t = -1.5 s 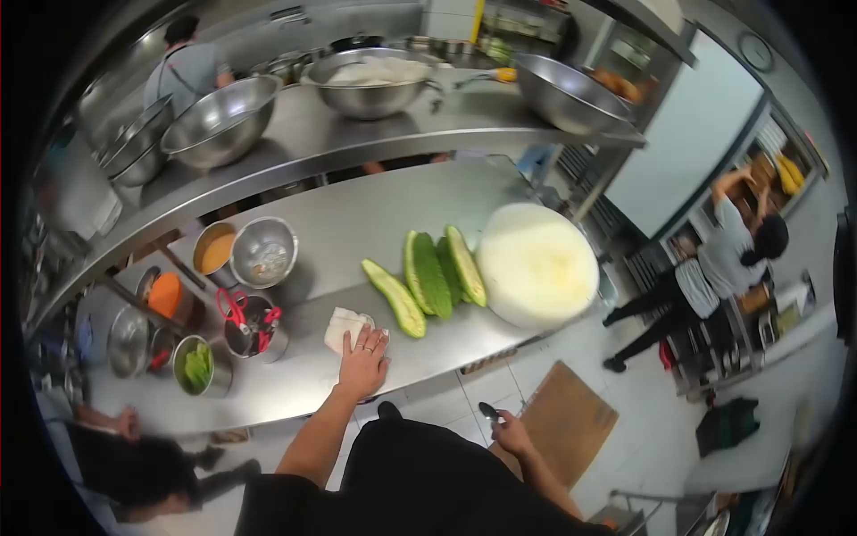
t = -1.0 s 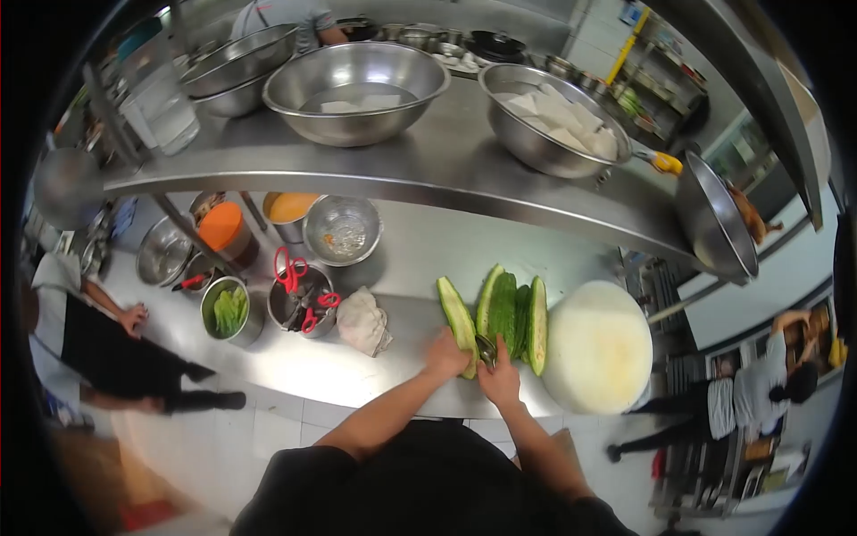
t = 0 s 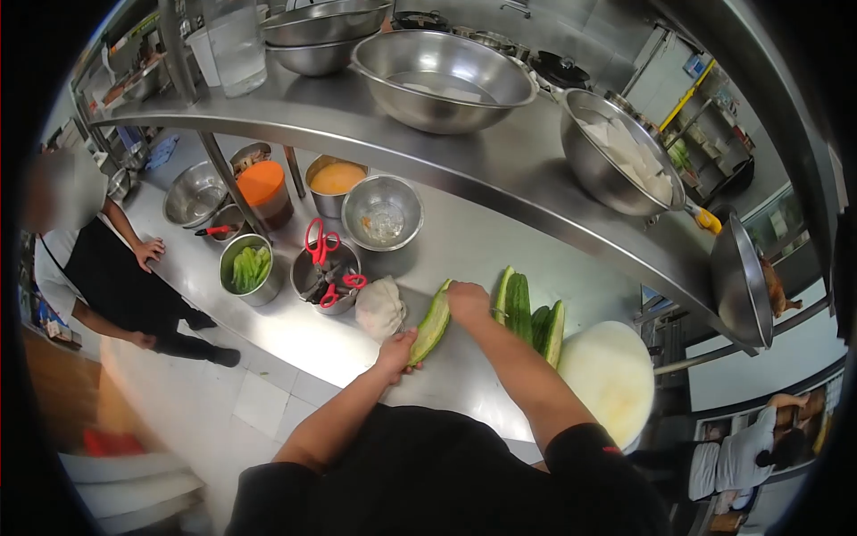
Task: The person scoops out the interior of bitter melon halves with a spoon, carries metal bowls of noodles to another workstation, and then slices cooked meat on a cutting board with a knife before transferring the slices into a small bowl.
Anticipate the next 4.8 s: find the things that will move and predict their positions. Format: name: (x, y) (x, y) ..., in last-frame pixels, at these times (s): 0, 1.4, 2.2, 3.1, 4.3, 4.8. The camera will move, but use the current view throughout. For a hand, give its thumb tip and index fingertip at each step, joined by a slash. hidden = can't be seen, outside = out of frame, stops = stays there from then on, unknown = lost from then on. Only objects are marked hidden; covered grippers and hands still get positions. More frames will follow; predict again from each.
bitter melon half: (431, 326) (464, 322) (478, 333) (477, 324) (480, 329) (473, 334)
left hand: (416, 328)/(422, 339) (436, 343)/(433, 338) (437, 333)/(449, 340) (443, 323)/(454, 323) (450, 336)/(453, 331) (441, 334)/(451, 330)
right hand: (456, 298)/(457, 296) (466, 344)/(467, 345) (460, 361)/(463, 356) (452, 358)/(451, 352) (463, 364)/(465, 363) (479, 347)/(481, 345)

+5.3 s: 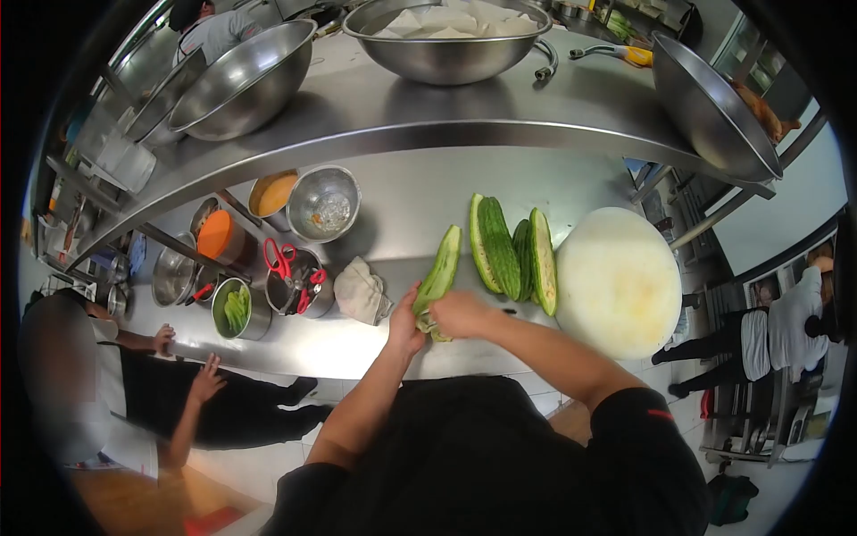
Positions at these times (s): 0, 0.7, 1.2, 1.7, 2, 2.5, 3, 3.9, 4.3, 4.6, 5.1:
metal spoon: hidden (451, 293) (474, 278) (481, 274) (468, 284) (474, 262) (458, 292) (476, 270) (490, 268) (448, 349) (438, 333)
bitter melon half: (439, 275) (431, 300) (418, 336) (416, 338) (415, 344) (414, 338) (410, 342) (412, 342) (405, 344) (393, 288) (387, 277)
left hand: (415, 290)/(424, 281) (413, 313)/(409, 308) (403, 343)/(397, 344) (392, 355)/(388, 354) (393, 357)/(390, 362) (388, 357)/(386, 363) (389, 354)/(380, 355) (383, 362)/(382, 363) (373, 360)/(371, 361) (376, 314)/(374, 319) (395, 304)/(380, 293)
right hand: (445, 318)/(448, 312) (449, 302)/(456, 302) (433, 314)/(447, 303) (437, 302)/(453, 296) (434, 312)/(447, 304) (438, 301)/(451, 294) (422, 328)/(436, 317) (438, 303)/(452, 294) (445, 296)/(462, 288) (419, 358)/(433, 352) (418, 329)/(429, 329)

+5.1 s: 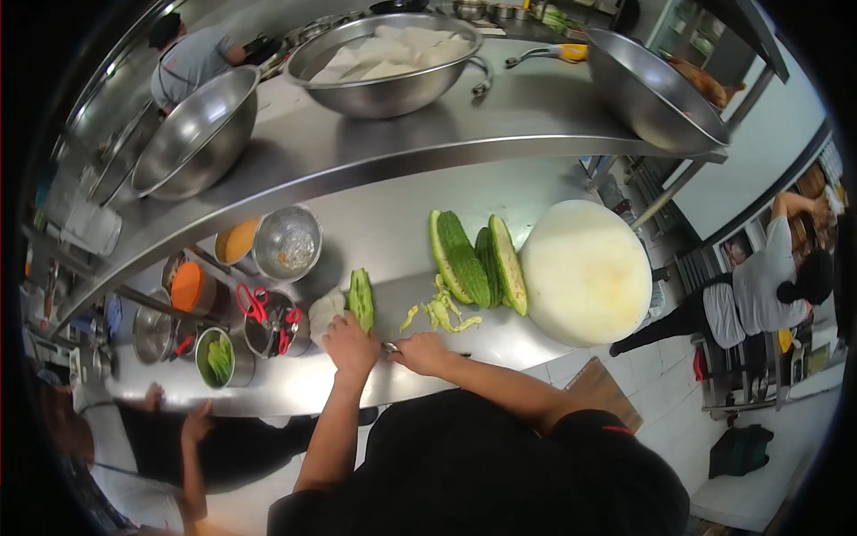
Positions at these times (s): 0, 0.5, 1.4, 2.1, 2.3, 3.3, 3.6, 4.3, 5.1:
metal spoon: (418, 351) (444, 344) (427, 331) hidden hidden hidden hidden (439, 306) (450, 330)
bitter melon half: (463, 257) (471, 259) (388, 327) (402, 343) (400, 342) (393, 338) (396, 335) (420, 313) (408, 308)
left hand: (372, 330)/(355, 322) (489, 287)/(462, 240) (378, 351)/(390, 342) (416, 322)/(426, 334) (448, 320)/(453, 332) (386, 322)/(396, 338) (400, 325)/(408, 341) (456, 327)/(458, 344) (459, 325)/(462, 344)
right hand: (398, 351)/(409, 348) (445, 356)/(451, 351) (436, 332)/(435, 331) (406, 303)/(408, 301) (418, 310)/(422, 306) (420, 311)/(420, 302) (420, 309)/(419, 301) (443, 332)/(446, 320) (519, 380)/(520, 376)

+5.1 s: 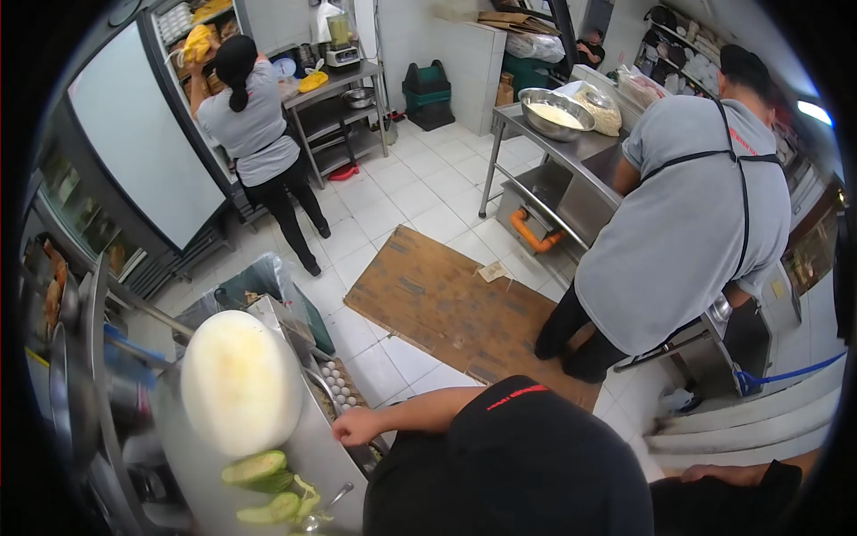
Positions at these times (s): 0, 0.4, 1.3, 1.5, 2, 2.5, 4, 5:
metal spoon: (328, 507) (328, 507) (328, 507) (328, 507) (328, 507) (328, 507) (275, 518) hidden
metal bowl of noodles: (321, 394) (323, 392) (325, 389) (322, 385) (333, 386) (324, 393) (332, 483) (332, 483)
left hand: (318, 502)/(337, 491) (327, 527)/(343, 514) outside outside outside outside outside outside
right hand: (346, 440)/(342, 438) (462, 238)/(474, 222) (336, 419)/(341, 414) (332, 405)/(341, 403) (358, 384)/(360, 376) (345, 383)/(345, 371) (293, 535)/outside outside

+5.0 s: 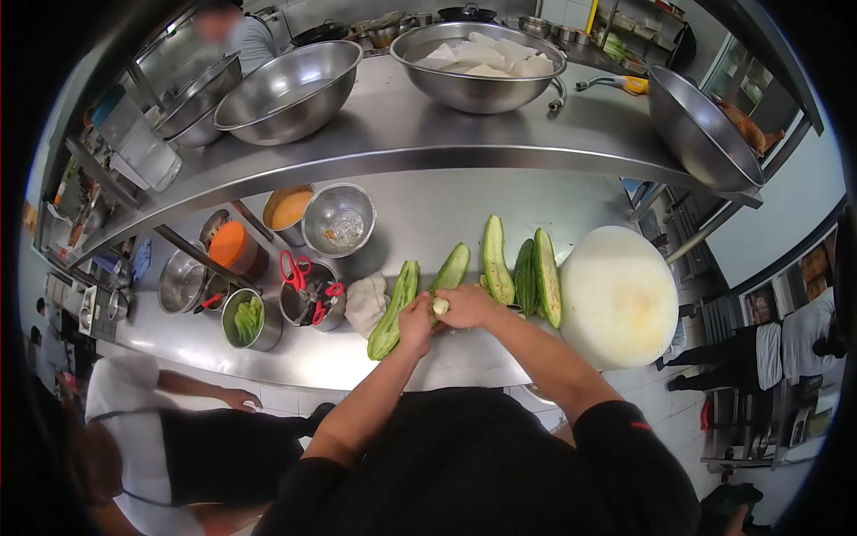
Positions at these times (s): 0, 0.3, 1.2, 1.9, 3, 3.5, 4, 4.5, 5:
metal spoon: hidden hidden hidden hidden hidden hidden hidden (518, 278) (476, 295)
bitter melon half: (445, 279) (456, 285) (451, 279) (444, 281) (448, 289) (448, 286) (445, 302) (427, 317) (417, 324)
left hand: (427, 294)/(435, 294) (431, 295)/(438, 296) (436, 301)/(432, 290) (421, 296)/(432, 289) (420, 304)/(428, 297) (425, 302)/(430, 290) (417, 325)/(416, 314) (393, 335)/(394, 328) (393, 337)/(394, 340)
right hand: (439, 313)/(442, 302) (436, 328)/(439, 317) (462, 289)/(463, 286) (453, 326)/(452, 322) (447, 320)/(450, 318) (445, 328)/(447, 325) (443, 314)/(458, 313) (470, 296)/(480, 294) (441, 310)/(450, 306)

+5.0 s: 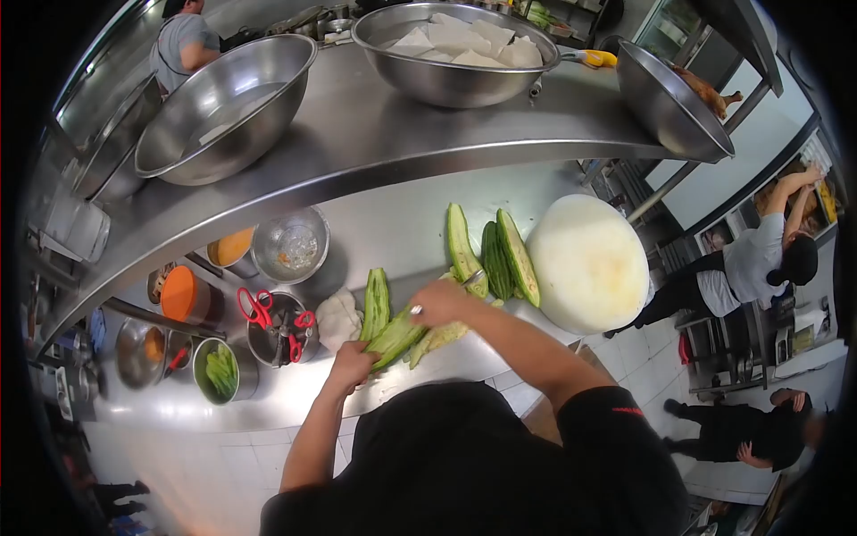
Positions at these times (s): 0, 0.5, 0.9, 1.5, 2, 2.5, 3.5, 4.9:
metal spoon: (453, 292) (489, 270) (496, 270) (493, 276) (475, 277) (482, 291) (468, 344) (461, 309)
bitter melon half: (399, 335) (410, 327) (407, 329) (398, 331) (452, 283) (455, 303) (390, 306) (399, 328)
bitter melon half: (463, 249) (463, 249) (463, 249) (463, 249) (463, 249) (463, 249) (463, 249) (410, 257)
left hand: (379, 355)/(380, 357) (377, 360)/(374, 346) (373, 363)/(373, 351) (372, 358)/(368, 346) (420, 329)/(417, 326) (476, 316)/(462, 290) (399, 309)/(382, 276) (382, 308)/(384, 290)
right hand: (422, 316)/(429, 309) (442, 299)/(454, 293) (445, 300)/(457, 294) (438, 289)/(453, 283) (464, 288)/(467, 287) (468, 302)/(473, 301) (433, 350)/(433, 336) (454, 329)/(451, 317)

